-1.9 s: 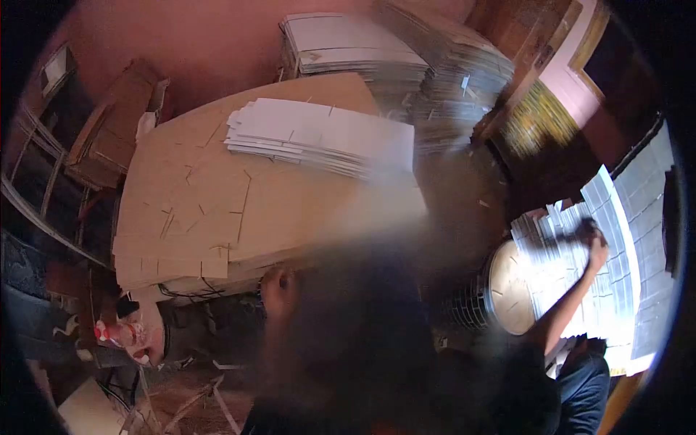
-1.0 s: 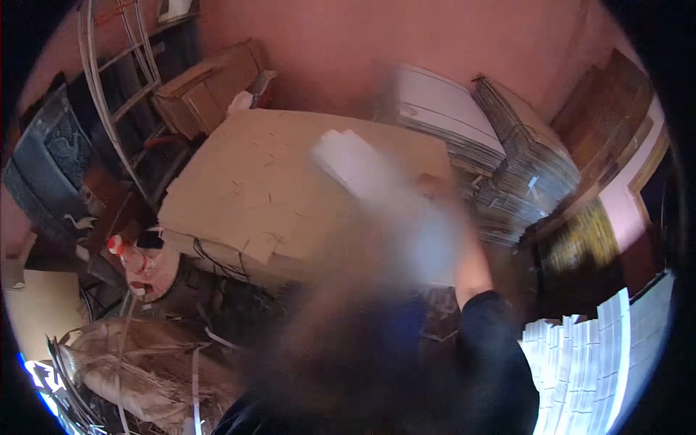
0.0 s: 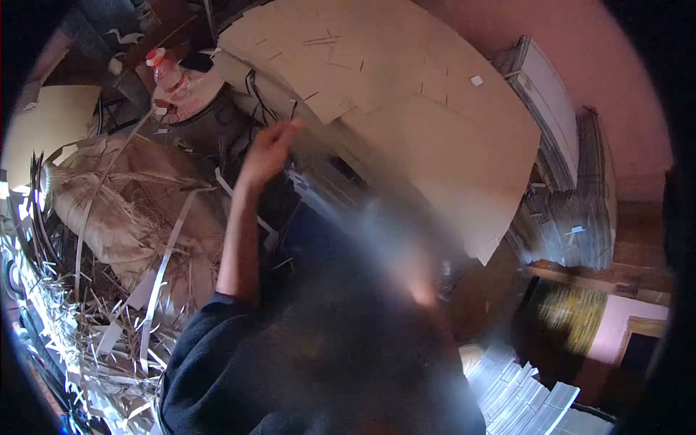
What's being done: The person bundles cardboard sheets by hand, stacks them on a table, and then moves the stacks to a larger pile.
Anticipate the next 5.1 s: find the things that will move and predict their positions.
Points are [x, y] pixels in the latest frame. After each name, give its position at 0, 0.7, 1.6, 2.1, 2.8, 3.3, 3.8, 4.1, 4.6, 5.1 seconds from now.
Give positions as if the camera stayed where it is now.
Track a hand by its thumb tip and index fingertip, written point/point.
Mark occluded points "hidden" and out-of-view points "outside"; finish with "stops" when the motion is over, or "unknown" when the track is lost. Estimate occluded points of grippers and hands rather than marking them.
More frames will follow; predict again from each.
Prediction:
stack of white die-cut cardboard sheets: [375, 226] [396, 231] [496, 229] [474, 230] [460, 235] [411, 222] [408, 234] [412, 232] [392, 234] [385, 229]
left hand: [294, 124]/[301, 130] [343, 164]/[335, 154] [437, 254]/[438, 208] [430, 247]/[429, 237] [132, 124]/[155, 103] [319, 117]/[329, 120] [359, 170]/[356, 161] [358, 162]/[351, 157] [301, 138]/[324, 150] [293, 136]/[329, 149]
right hand: [391, 253]/[413, 228] [386, 250]/[422, 221] [449, 267]/[459, 243] [457, 266]/[445, 245] [447, 264]/[443, 256] [397, 239]/[433, 214] [393, 231]/[421, 211] [385, 238]/[415, 213] [384, 247]/[415, 225] [381, 249]/[419, 214]

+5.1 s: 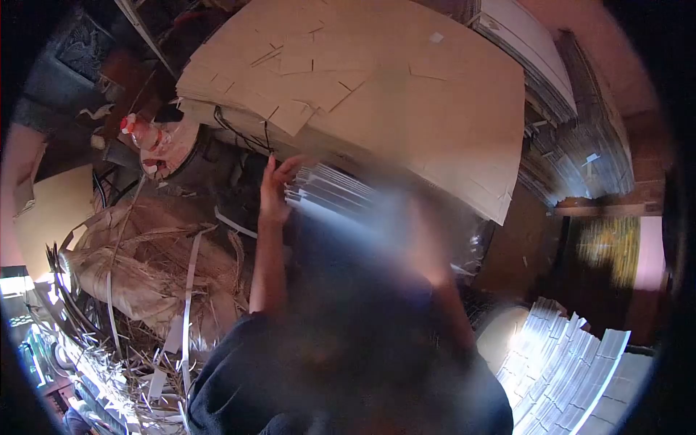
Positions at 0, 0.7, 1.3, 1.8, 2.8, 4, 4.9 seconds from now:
stack of white die-cut cardboard sheets: [381, 220] [387, 220] [392, 221] [378, 171] [356, 224] [373, 257] [376, 220]
left hand: [268, 157]/[306, 157] [284, 158]/[301, 161] [302, 163]/[314, 167] [303, 166]/[311, 130] [373, 234]/[379, 192] [345, 226]/[347, 191] [254, 151]/[270, 150]
right hand: [382, 240]/[412, 194] [368, 240]/[394, 196] [365, 243]/[391, 197] [407, 213]/[438, 181] [408, 237]/[415, 220] [236, 407]/[195, 364] [404, 245]/[431, 215]

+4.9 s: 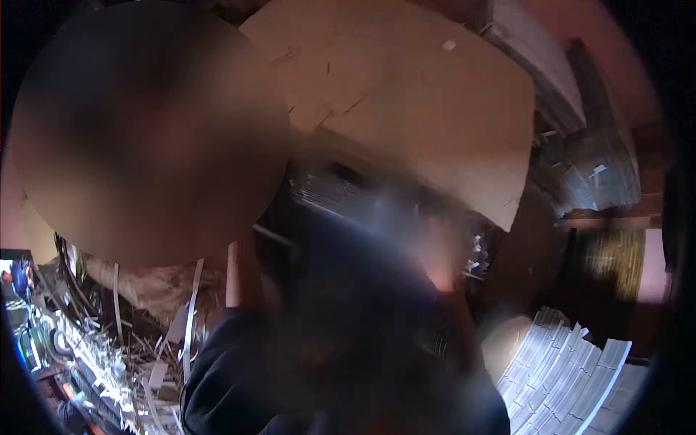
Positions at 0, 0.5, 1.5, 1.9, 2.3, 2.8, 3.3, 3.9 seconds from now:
stack of white die-cut cardboard sheets: [386, 221] [408, 220] [415, 228] [415, 228] [412, 232] [405, 226] [405, 223] [407, 231]
left hand: [269, 149]/[285, 148] [322, 167]/[332, 172] [447, 263]/[450, 225] [449, 260]/[453, 225] [446, 263]/[452, 230] [445, 255]/[449, 229] [445, 255]/[441, 225] [445, 261]/[447, 228]
right hand: [412, 246]/[439, 218] [503, 255]/[502, 239] [458, 264]/[471, 245] [467, 248]/[468, 243] [474, 229]/[479, 230] [465, 239]/[465, 253] [446, 278]/[441, 279] [452, 266]/[462, 258]

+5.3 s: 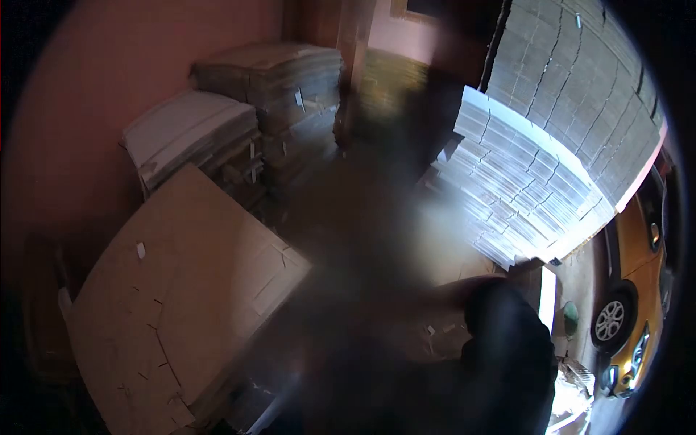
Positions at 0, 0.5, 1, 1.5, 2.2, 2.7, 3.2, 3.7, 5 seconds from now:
left hand: [328, 332]/[295, 320] [316, 365]/[277, 340] [280, 402]/[247, 395] [283, 404]/[250, 398] [283, 403]/[250, 397] [278, 403]/[247, 396] [277, 401]/[246, 396] [285, 398]/[248, 395] [278, 388]/[237, 384]
right hand: [340, 336]/[332, 334] [315, 339]/[302, 312] [294, 386]/[269, 365] [276, 360]/[275, 357] [269, 350]/[270, 350] outside [268, 398]/[260, 391] [252, 392]/[255, 379] outside

